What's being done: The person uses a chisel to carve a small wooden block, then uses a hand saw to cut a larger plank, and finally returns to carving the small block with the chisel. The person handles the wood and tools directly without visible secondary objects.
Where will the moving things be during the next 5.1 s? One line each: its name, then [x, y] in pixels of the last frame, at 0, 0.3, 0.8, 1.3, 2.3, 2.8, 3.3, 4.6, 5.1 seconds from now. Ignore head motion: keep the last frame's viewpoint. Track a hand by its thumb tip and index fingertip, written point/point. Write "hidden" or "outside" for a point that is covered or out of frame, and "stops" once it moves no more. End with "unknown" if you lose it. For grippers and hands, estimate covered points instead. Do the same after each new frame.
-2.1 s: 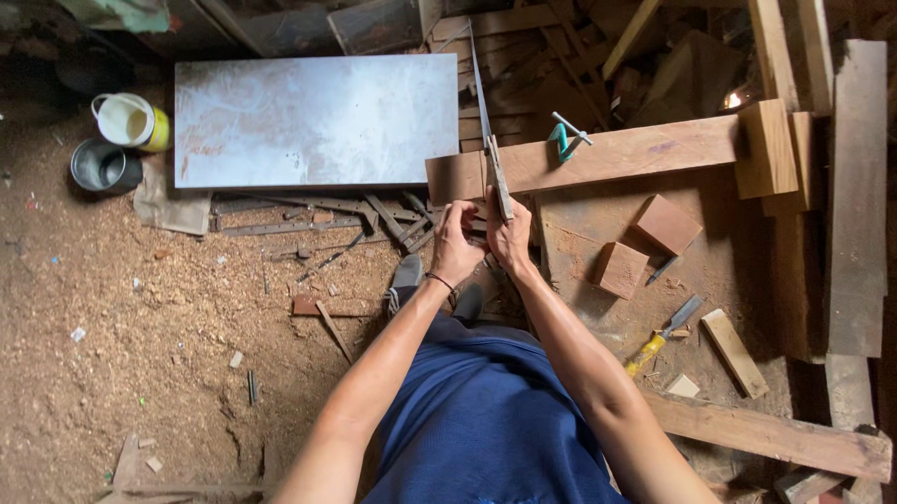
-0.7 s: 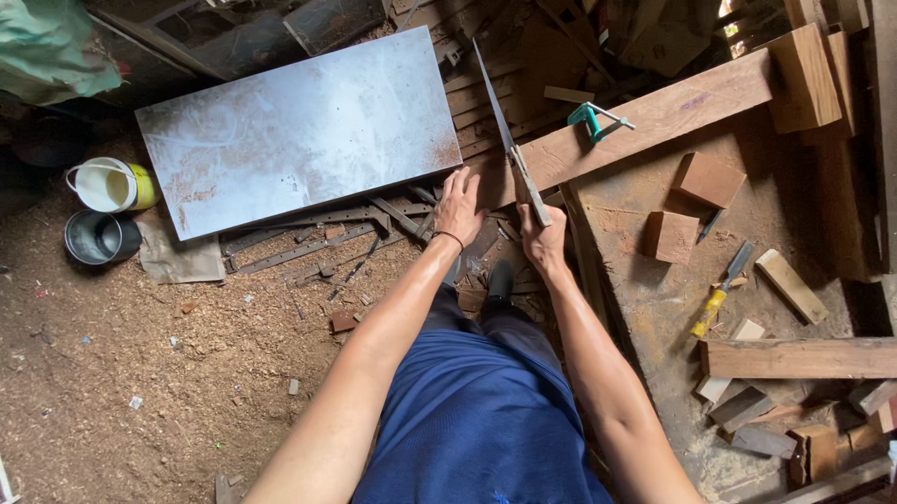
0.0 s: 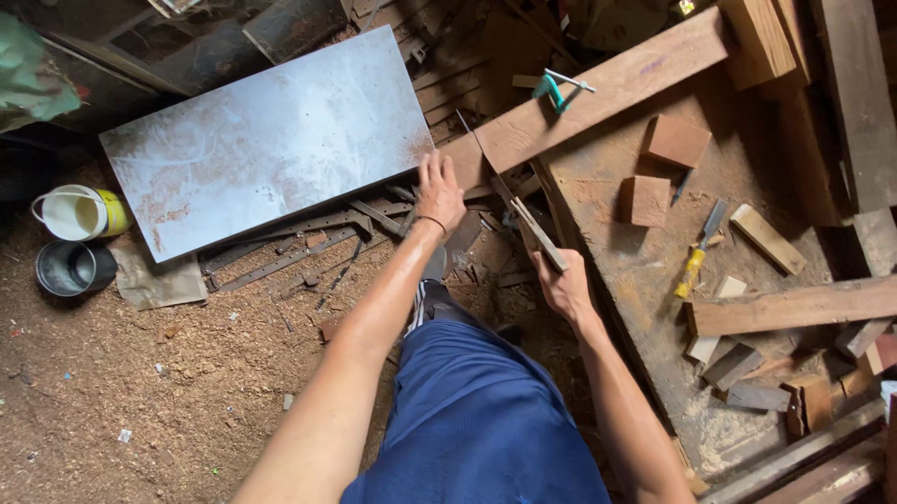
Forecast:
hand saw with wooden handle: [512, 200] [504, 187] [514, 206] [523, 215] [511, 198] [523, 218] [522, 218] [508, 187] [502, 196]
left hand: [458, 191]/[442, 156] [457, 183]/[440, 148] [452, 187]/[441, 150] [460, 192]/[444, 152] [451, 187]/[440, 143] [454, 189]/[443, 146] [451, 185]/[438, 143] stops
right hand: [536, 250]/[536, 265] [523, 234]/[525, 244] [534, 259]/[531, 264] [542, 274]/[545, 285] [528, 257]/[528, 268] [540, 272]/[542, 279] [540, 275]/[537, 286] [519, 247]/[520, 253] [514, 260]/[516, 273]

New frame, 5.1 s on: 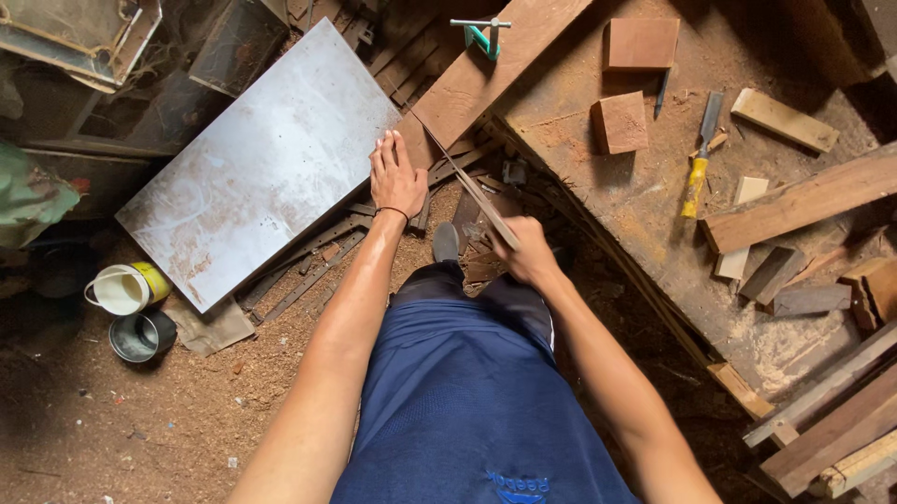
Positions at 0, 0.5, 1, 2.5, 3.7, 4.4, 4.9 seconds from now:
hand saw with wooden handle: [462, 175] [467, 183] [474, 182] [462, 172] [489, 204] [508, 219] [473, 173]
right hand: [496, 237]/[500, 251] [496, 239]/[505, 250] [512, 235]/[529, 245] [489, 229]/[498, 228] [526, 267]/[531, 273] [550, 275]/[545, 268] [502, 224]/[511, 232]

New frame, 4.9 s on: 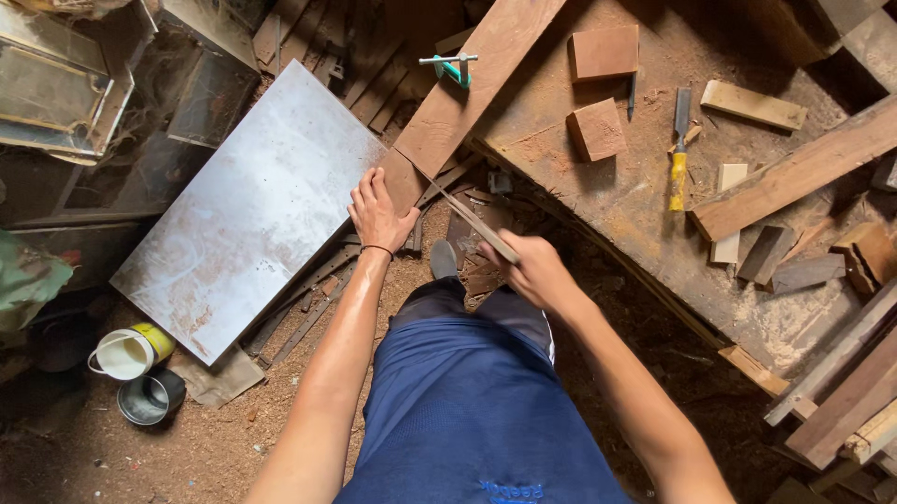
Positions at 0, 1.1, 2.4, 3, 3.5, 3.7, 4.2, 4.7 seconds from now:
hand saw with wooden handle: [453, 203] [465, 217] [455, 217] [430, 213] [450, 224] [449, 220] [435, 222] [426, 217]
left hand: [414, 210]/[378, 168] [414, 218]/[384, 173] [422, 218]/[386, 179] [431, 231]/[395, 191] [434, 233]/[399, 193] [436, 233]/[401, 198] [434, 238]/[406, 205] [428, 239]/[403, 203]
right hand: [487, 249]/[497, 255] [500, 255]/[492, 244] [487, 250]/[482, 244] [448, 232]/[452, 226] [482, 250]/[481, 243] [469, 238]/[471, 235] [445, 235]/[455, 232] [434, 236]/[453, 242]

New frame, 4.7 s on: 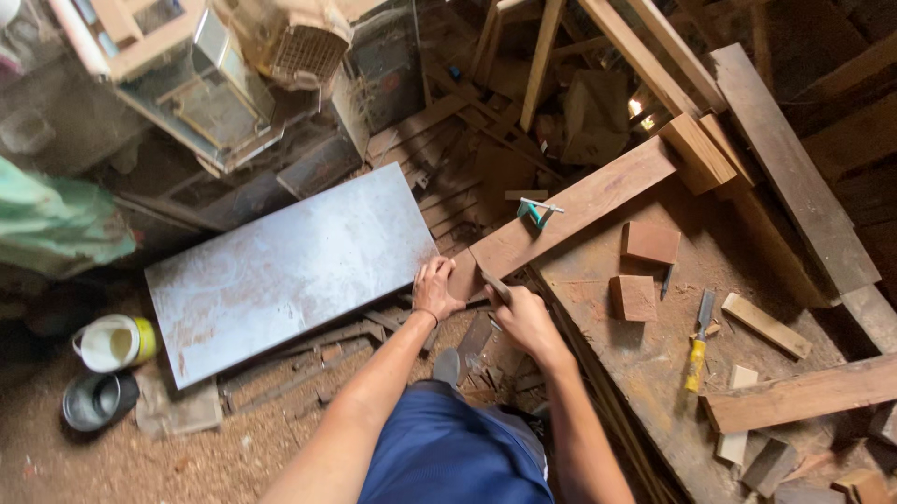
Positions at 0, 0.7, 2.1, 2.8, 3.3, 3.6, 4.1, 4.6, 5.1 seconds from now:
hand saw with wooden handle: [486, 276] [502, 282] [503, 279] [530, 319] [530, 314] [505, 269] [537, 328] [517, 308] [526, 315]
left hand: [462, 303]/[453, 266] [469, 300]/[457, 261] [468, 282]/[455, 239] [465, 276]/[452, 233] [464, 279]/[453, 236] [467, 281]/[451, 231] stops
right hand: [490, 293]/[499, 305] [511, 307]/[505, 304] [516, 323]/[523, 341] [543, 360]/[548, 381] [544, 358]/[550, 381] [518, 305]/[529, 332] [555, 374]/[553, 385] [540, 361]/[546, 380] [552, 369]/[550, 376]

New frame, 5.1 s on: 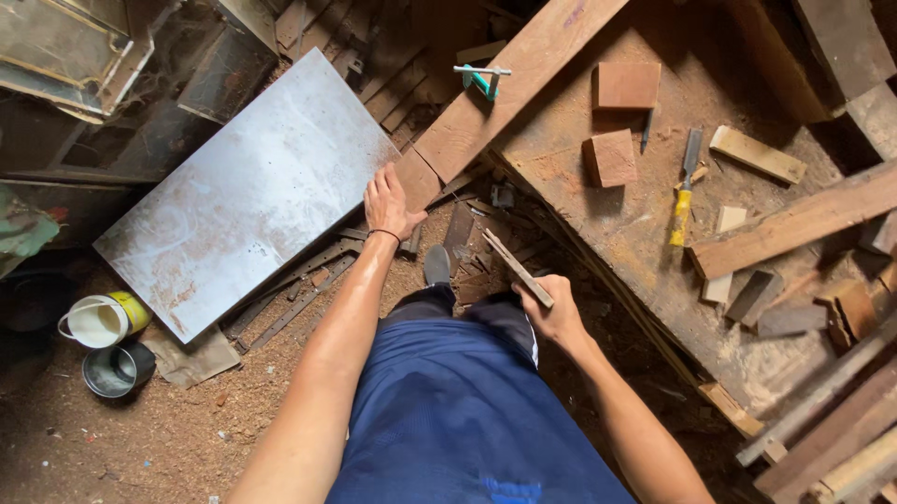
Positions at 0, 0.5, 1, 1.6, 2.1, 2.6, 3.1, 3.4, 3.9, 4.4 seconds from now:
hand saw with wooden handle: [489, 237] [464, 207] [457, 192] [464, 191] [487, 217] [501, 238] [494, 230] [454, 180] [455, 185] [456, 190]
right hand: [524, 287]/[524, 294] [489, 252]/[494, 252] [475, 228]/[483, 231] [491, 237]/[493, 244] [521, 270]/[523, 272] [532, 289]/[542, 301] [526, 285]/[531, 301] [485, 230]/[490, 245] [485, 238]/[491, 245] [480, 242]/[488, 246]

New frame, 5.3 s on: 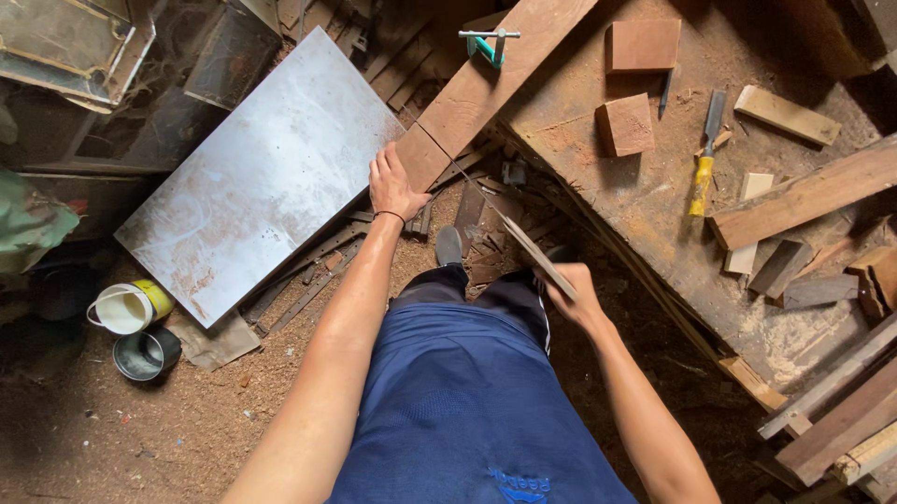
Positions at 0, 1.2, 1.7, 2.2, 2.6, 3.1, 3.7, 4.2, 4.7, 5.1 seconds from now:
hand saw with wooden handle: [503, 220] [493, 207] [468, 179] [465, 176] [484, 195] [472, 177] [470, 177] [459, 186] [471, 196] [560, 236]
right hand: [545, 280]/[544, 282] [533, 268]/[536, 269] [505, 239]/[511, 244] [505, 229]/[502, 239] [514, 244]/[520, 245] [503, 219]/[516, 214] [493, 211]/[511, 224] [476, 211]/[492, 229] [503, 245]/[511, 253] [587, 283]/[585, 285]

